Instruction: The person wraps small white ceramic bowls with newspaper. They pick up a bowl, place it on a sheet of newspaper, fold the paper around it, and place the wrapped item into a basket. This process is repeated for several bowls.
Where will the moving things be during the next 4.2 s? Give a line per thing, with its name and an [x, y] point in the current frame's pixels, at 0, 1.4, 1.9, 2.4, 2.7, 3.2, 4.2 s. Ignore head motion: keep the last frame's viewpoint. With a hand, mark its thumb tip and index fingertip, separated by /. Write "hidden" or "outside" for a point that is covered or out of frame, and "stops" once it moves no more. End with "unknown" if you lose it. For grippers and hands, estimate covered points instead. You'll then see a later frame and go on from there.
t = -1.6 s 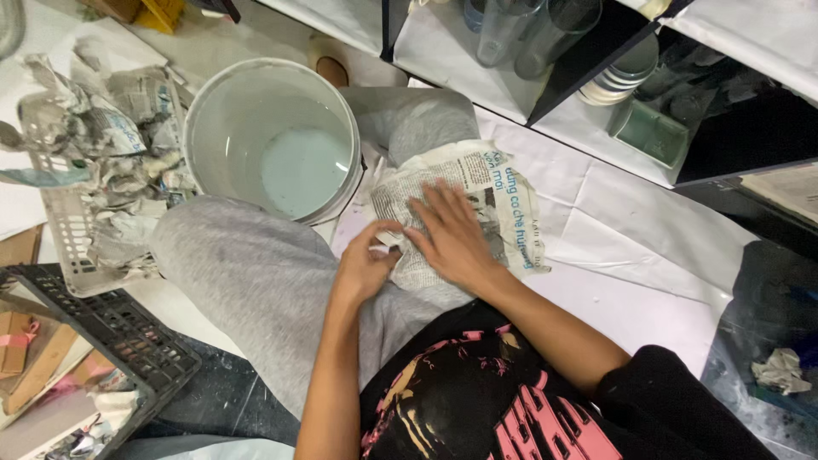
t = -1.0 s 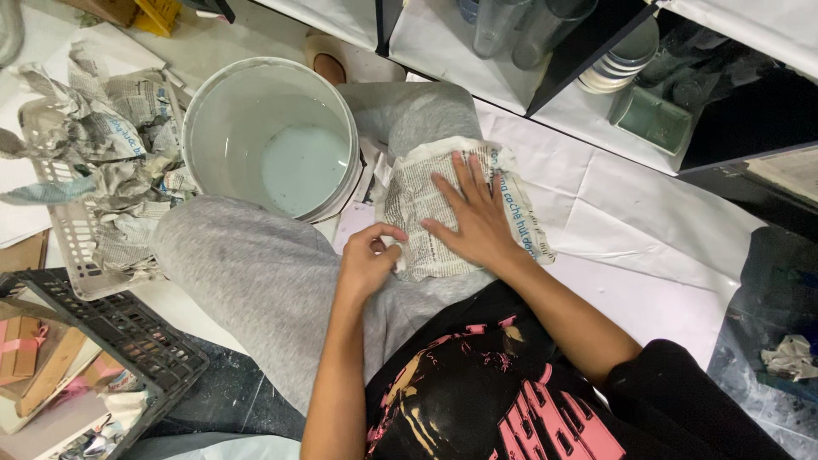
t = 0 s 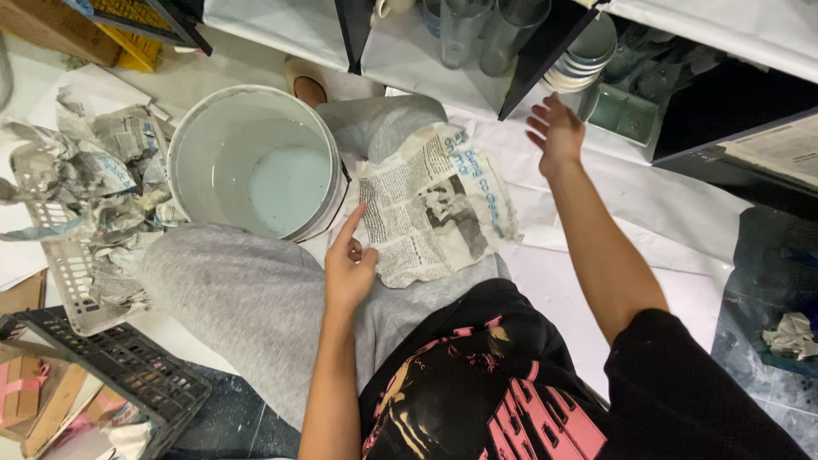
torn newspaper sheet with blue headline: [428, 211] [549, 259] [470, 224] [429, 217] [446, 222] [442, 223] [389, 211]
yellow ceramic spoon: hidden hidden [654, 97] [438, 229] [428, 230] hidden hidden
left hand: [371, 256]/[362, 206] [498, 227]/[497, 208] [438, 237]/[413, 198] [393, 238]/[347, 191] [360, 216]/[366, 199] [406, 229]/[400, 211] [362, 219]/[353, 196]
right hand: [555, 94]/[543, 99] outside [669, 183]/[651, 188] [448, 280]/[441, 259] [441, 287]/[435, 264] [441, 294]/[438, 283] [413, 300]/[414, 278]

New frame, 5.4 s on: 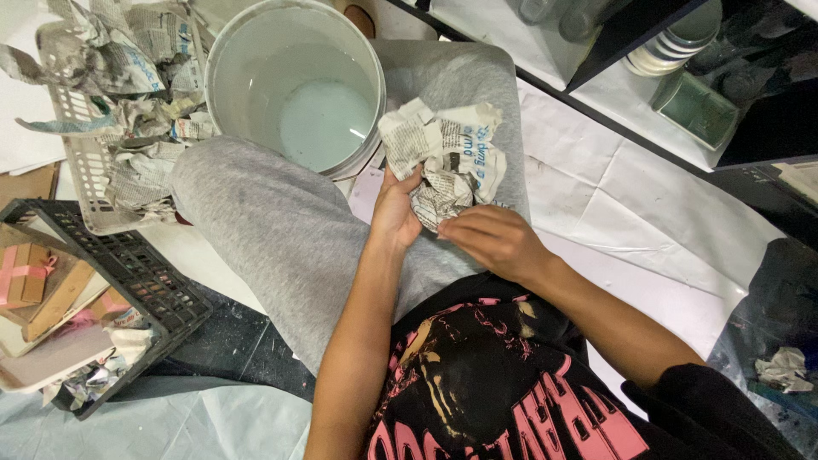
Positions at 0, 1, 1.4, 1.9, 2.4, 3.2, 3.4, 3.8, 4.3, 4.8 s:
torn newspaper sheet with blue headline: [442, 160] [411, 158] [400, 155] [427, 158] [437, 165] [445, 170] [455, 172] [466, 176] [479, 192] [441, 200]
left hand: [417, 170]/[409, 144] [445, 187]/[437, 158] [417, 174]/[415, 154] [437, 185]/[430, 161] [400, 177]/[398, 154] [387, 167]/[398, 154] [397, 176]/[403, 153] [413, 182]/[437, 164] [436, 195]/[448, 198] [393, 166]/[393, 193]
right hand: [445, 239]/[440, 229] [481, 175]/[488, 167] [461, 212]/[460, 214] [464, 180]/[460, 165] [475, 193]/[466, 158] [469, 183]/[464, 183] [471, 185]/[465, 187] [480, 185]/[473, 181] [485, 185]/[477, 173] [445, 215]/[450, 207]

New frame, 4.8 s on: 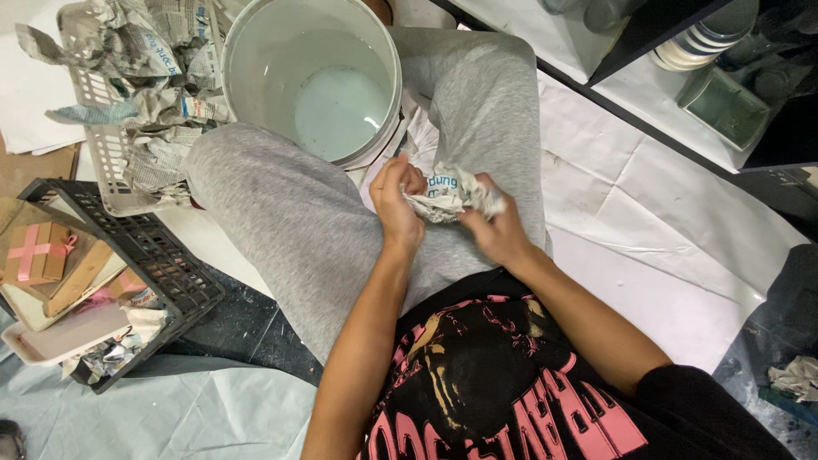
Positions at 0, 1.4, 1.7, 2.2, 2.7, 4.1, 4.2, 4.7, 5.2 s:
torn newspaper sheet with blue headline: [451, 194] [421, 214] [423, 217] [445, 224] [431, 229] [416, 207] [425, 208] [436, 199] [408, 186]
left hand: [404, 158]/[402, 185] [362, 166]/[372, 201] [376, 167]/[381, 199] [439, 169]/[450, 208] [400, 175]/[401, 218] [397, 159]/[416, 173] [425, 164]/[437, 171] [438, 183]/[441, 158] [404, 156]/[400, 135]
right hand: [455, 210]/[459, 202] [445, 237]/[444, 203] [432, 241]/[435, 202] [436, 236]/[443, 235] [423, 253]/[419, 232] [430, 219]/[436, 195] [433, 224]/[428, 229] [436, 207]/[425, 228] [433, 204]/[425, 234]

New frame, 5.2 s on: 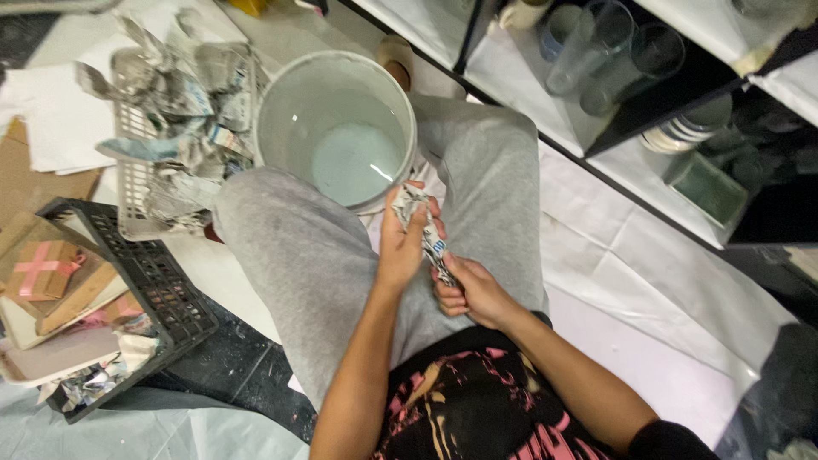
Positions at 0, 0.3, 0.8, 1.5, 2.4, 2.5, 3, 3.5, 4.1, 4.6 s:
torn newspaper sheet with blue headline: [426, 233] [414, 170] outside hidden hidden hidden hidden hidden hidden hidden
left hand: [425, 205]/[423, 186] [429, 179]/[418, 154] outside outside outside [336, 0]/outside [233, 184]/[227, 180] [227, 174]/[199, 164] [238, 149]/[236, 149] [238, 155]/[226, 140]
right hand: [447, 252]/[437, 279] [438, 203]/[434, 230] [436, 8]/[412, 35] [403, 114]/[394, 113] [409, 134]/[399, 126] [411, 132]/[401, 128] [266, 104]/[260, 101] [271, 157]/[254, 151] [274, 139]/[226, 113] [274, 140]/[259, 113]

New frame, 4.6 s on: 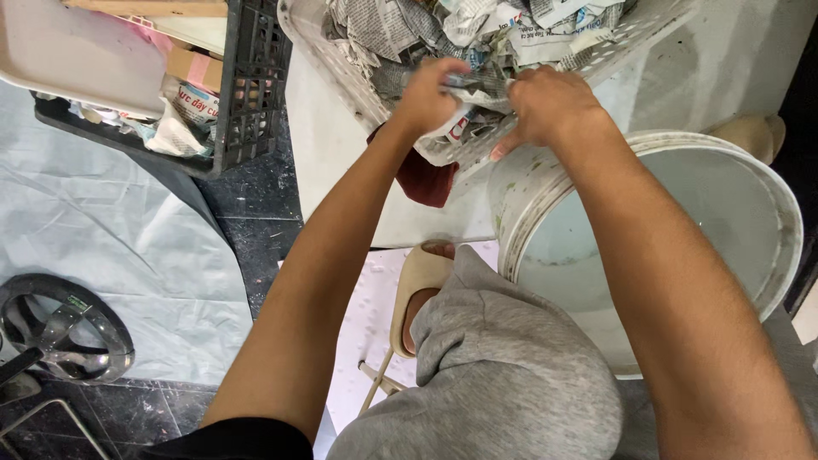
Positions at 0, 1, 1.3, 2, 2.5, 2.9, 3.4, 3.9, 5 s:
newspaper sheet with photo and blue headline: [386, 32] [420, 42] [419, 41] [431, 37] [397, 22] [365, 40] [373, 62] [396, 252] outside
left hand: [451, 98]/[461, 71] [415, 95]/[399, 50] [418, 95]/[419, 47] [419, 84]/[424, 18] outside [311, 28]/[334, 3] [248, 65]/[282, 26] [212, 114]/[266, 60] [318, 410]/[331, 347]
right hand: [500, 163]/[525, 109] [504, 166]/[503, 71] [502, 168]/[504, 77] [511, 169]/[515, 81] [503, 174]/[498, 93] [465, 168]/[475, 61] [487, 88]/[484, 75] [619, 291]/[611, 263] outside

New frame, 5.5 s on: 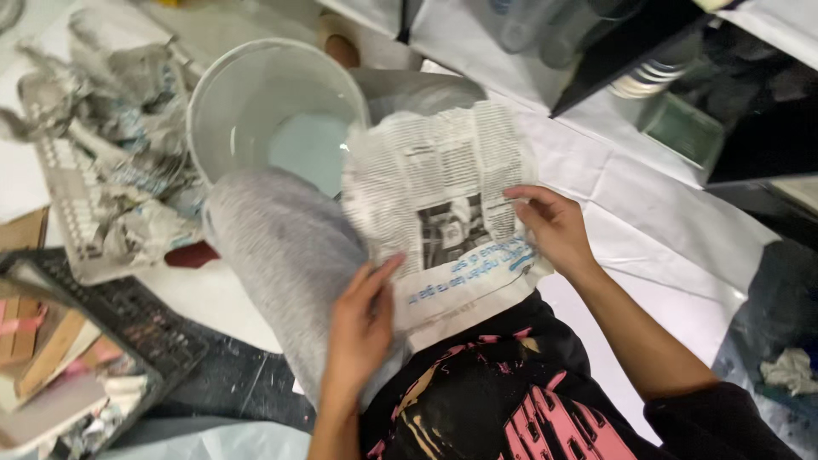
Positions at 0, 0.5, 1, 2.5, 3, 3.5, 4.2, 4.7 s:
newspaper sheet with photo and blue headline: [445, 220] [496, 231] [514, 230] [496, 229] [502, 237] [495, 243] [490, 224] [497, 209]
left hand: [388, 296]/[395, 263] [478, 271]/[468, 229] [466, 281]/[459, 229] [445, 277]/[433, 227] [444, 283]/[437, 232] [441, 291]/[433, 243] [444, 288]/[401, 231] [441, 297]/[414, 233]
right hand: [518, 210]/[509, 196] [542, 231]/[556, 216] [608, 182]/[601, 185] [573, 98]/[586, 80] unknown

